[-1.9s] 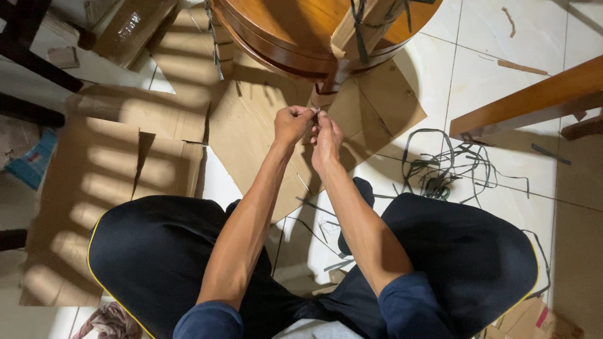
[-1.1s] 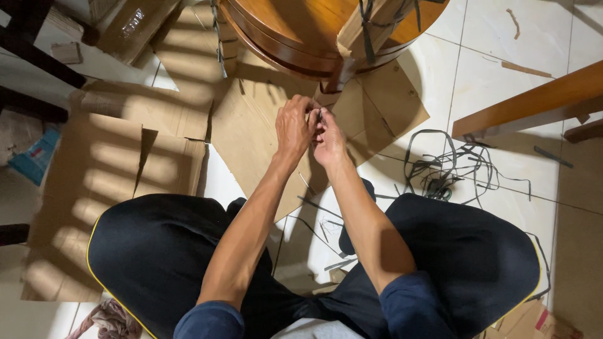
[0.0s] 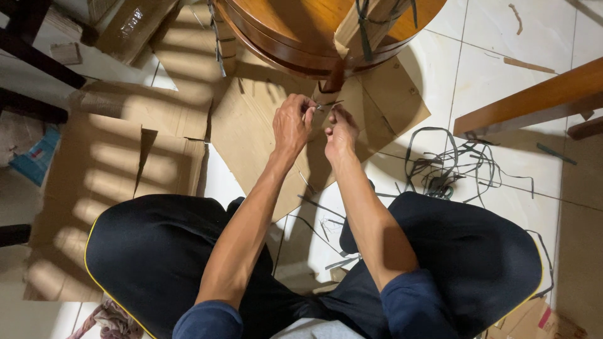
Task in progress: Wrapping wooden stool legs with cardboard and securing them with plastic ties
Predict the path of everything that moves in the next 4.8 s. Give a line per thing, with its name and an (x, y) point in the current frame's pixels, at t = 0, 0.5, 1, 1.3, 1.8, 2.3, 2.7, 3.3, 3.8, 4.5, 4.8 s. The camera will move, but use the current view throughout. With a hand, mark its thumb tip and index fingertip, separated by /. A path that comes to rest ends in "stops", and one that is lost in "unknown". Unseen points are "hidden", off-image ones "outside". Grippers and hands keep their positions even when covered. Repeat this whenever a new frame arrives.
short dark plastic tie: (323, 106) (323, 106) (324, 107) (335, 94) stops
loose dark plastic strip: hidden hidden hidden hidden hidden (412, 184) (420, 170) (444, 138) (478, 125) (494, 212) (506, 206)
left hand: (313, 110)/(312, 109) (313, 109)/(311, 108) (308, 106)/(307, 105) (307, 117)/(303, 107) (301, 166)/(295, 154) (301, 185)/(297, 172) (300, 184)/(297, 171) (301, 177)/(298, 166) (304, 171)/(301, 160) (306, 182)/(302, 174) (305, 185)/(300, 176)
right hand: (337, 106)/(338, 110) (341, 103)/(341, 106) (349, 109)/(344, 113) (343, 128)/(342, 130) (362, 161)/(362, 158) (394, 181)/(395, 180) (396, 170)/(403, 165) (417, 145)/(424, 138) (474, 139)/(461, 122) (479, 220)/(489, 224) (445, 184)/(456, 179)

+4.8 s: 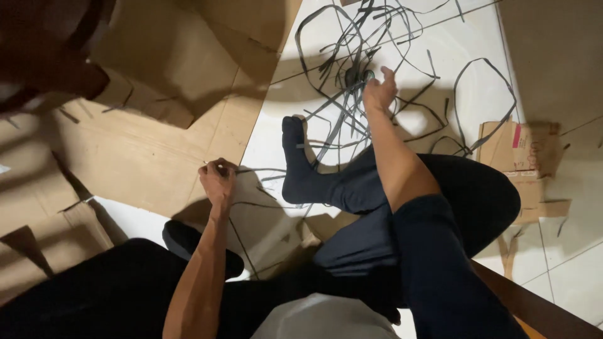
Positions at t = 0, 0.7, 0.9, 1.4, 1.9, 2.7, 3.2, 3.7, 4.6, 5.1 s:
round wooden stool with cardboard-wrapped legs: (47, 52) (47, 52) (47, 52) (47, 52) (47, 52) (47, 52) (47, 52) (47, 52) outside outside
long gray plastic tie: hidden (364, 84) (347, 102) (197, 126) (138, 182) (105, 231) (195, 125) (177, 55) (172, 86) (169, 99)
left hand: (233, 170)/(223, 164) (231, 171)/(220, 166) (232, 168)/(222, 164) (197, 133)/(202, 129) (71, 221)/(82, 207) (134, 239)/(145, 235) (158, 130)/(149, 122) (169, 86)/(151, 92) outside unknown
right hand: (374, 79)/(382, 67) (359, 73)/(379, 55) (332, 85)/(343, 68) (230, 163)/(219, 152) (213, 141)/(214, 148) (122, 243)/(91, 241) (219, 87)/(237, 86) (193, 21)/(184, 13) (148, 102)/(172, 77) (219, 85)/(221, 82)

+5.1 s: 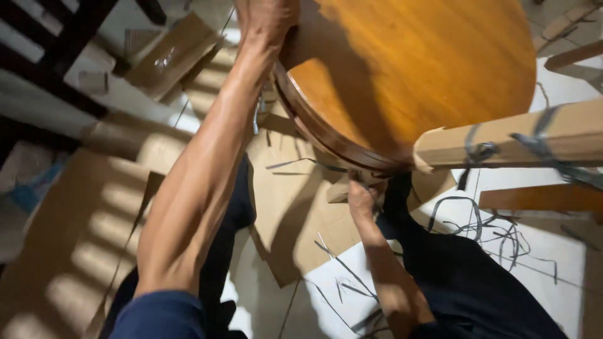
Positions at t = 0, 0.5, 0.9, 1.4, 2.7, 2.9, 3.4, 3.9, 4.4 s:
round wooden stool with cardboard-wrapped legs: (391, 85) (412, 123) (410, 176) (435, 163) (423, 105) (403, 105) (343, 42) (323, 23) (311, 22)
short dark plastic tie: hidden hidden hidden (433, 222) (412, 199) (404, 174) (415, 136) (397, 84) (380, 40)
long gray plastic tie: (316, 164) (369, 193) (371, 229) (381, 228) (347, 208) (356, 154) (363, 147) (332, 88) (301, 56)
right hand: (356, 181)/(358, 180) (391, 199)/(399, 199) (402, 225)/(402, 230) (405, 221)/(409, 225) (370, 203)/(389, 202) (407, 160)/(415, 159) (409, 104)/(406, 119) (382, 48)/(385, 66) (358, 5)/(362, 21)

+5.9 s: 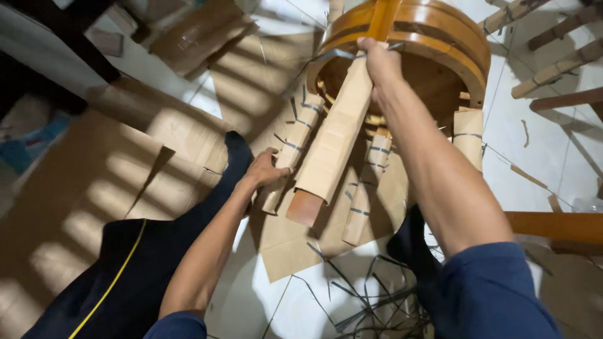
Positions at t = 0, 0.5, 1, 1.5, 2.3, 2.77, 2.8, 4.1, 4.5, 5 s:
round wooden stool with cardboard-wrapped legs: (400, 71) (415, 77) (425, 101) (426, 121) (430, 132) (439, 125) (439, 127) (418, 106) stops
short dark plastic tie: (362, 56) (365, 83) (367, 110) stops
long gray plastic tie: (330, 55) (333, 77) (370, 144) (374, 183) (392, 219) (374, 188) (372, 188) (378, 192) (330, 130) (340, 135)
left hand: (284, 170)/(273, 150) (356, 180)/(341, 154) (361, 184)/(343, 159) (353, 190)/(328, 162) (343, 198)/(319, 175) (348, 203)/(318, 184) (349, 205)/(319, 186) (317, 137)/(317, 138) (326, 128)/(327, 127) (336, 138)/(332, 128)
right hand: (366, 43)/(360, 52) (363, 58)/(352, 73) (369, 113)/(368, 107) (394, 178)/(388, 168) (410, 214)/(402, 203) (383, 183)/(376, 183) (379, 180)/(372, 181) (342, 142)/(345, 149) (351, 134)/(346, 157) (357, 143)/(365, 161)

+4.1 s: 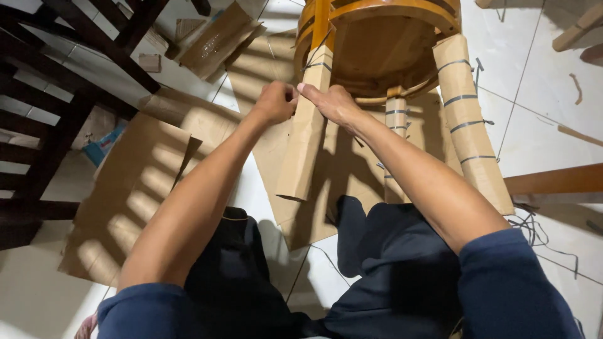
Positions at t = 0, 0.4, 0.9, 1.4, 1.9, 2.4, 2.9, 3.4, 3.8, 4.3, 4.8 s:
long gray plastic tie: (356, 139) (298, 88) (305, 90) (313, 88) (275, 56) (321, 68) (326, 66) (317, 60) (318, 70) (334, 67) (305, 102)
left hand: (298, 101)/(299, 102) (298, 88)/(301, 88) (307, 96)/(304, 88) (301, 87)/(303, 83) (298, 86)/(311, 59) (306, 71)/(322, 38) (325, 70)/(342, 28) (308, 55)/(312, 22) (308, 63)/(297, 57) (309, 85)/(309, 74) (304, 68)/(302, 90)
right hand: (293, 88)/(313, 102) (304, 82)/(319, 110) (306, 87)/(332, 110) (333, 86)/(339, 93) (326, 78)/(333, 82) (319, 77)/(325, 77) (315, 85)/(314, 81) (314, 77)/(313, 92) (323, 72)/(314, 85) (323, 73)/(318, 75) (309, 84)/(309, 80)

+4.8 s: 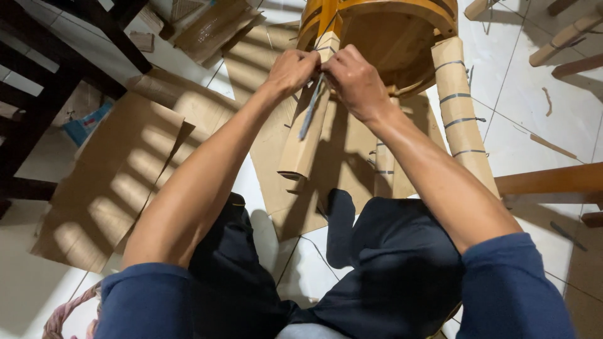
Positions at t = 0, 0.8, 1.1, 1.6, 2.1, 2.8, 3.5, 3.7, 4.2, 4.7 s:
long gray plastic tie: (317, 89) (347, 46) (334, 81) (333, 67) (320, 75) (331, 72) (272, 92) (323, 64) (322, 73) (322, 86)
left hand: (317, 55)/(312, 78) (303, 51)/(311, 61) (296, 49)/(311, 60) (294, 34)/(307, 48) (295, 46)/(309, 55) (296, 45)/(311, 54) (322, 32)/(321, 35) (318, 49)/(322, 46) (317, 75)/(322, 59) (314, 62)/(322, 62)
right hand: (324, 70)/(324, 67) (342, 51)/(334, 57) (348, 71)/(347, 82) (355, 71)/(347, 82) (340, 105)/(329, 107) (336, 67)/(335, 69) (325, 67)/(323, 66) (326, 64)/(322, 66) (324, 75)/(329, 73) (325, 65)/(327, 58)

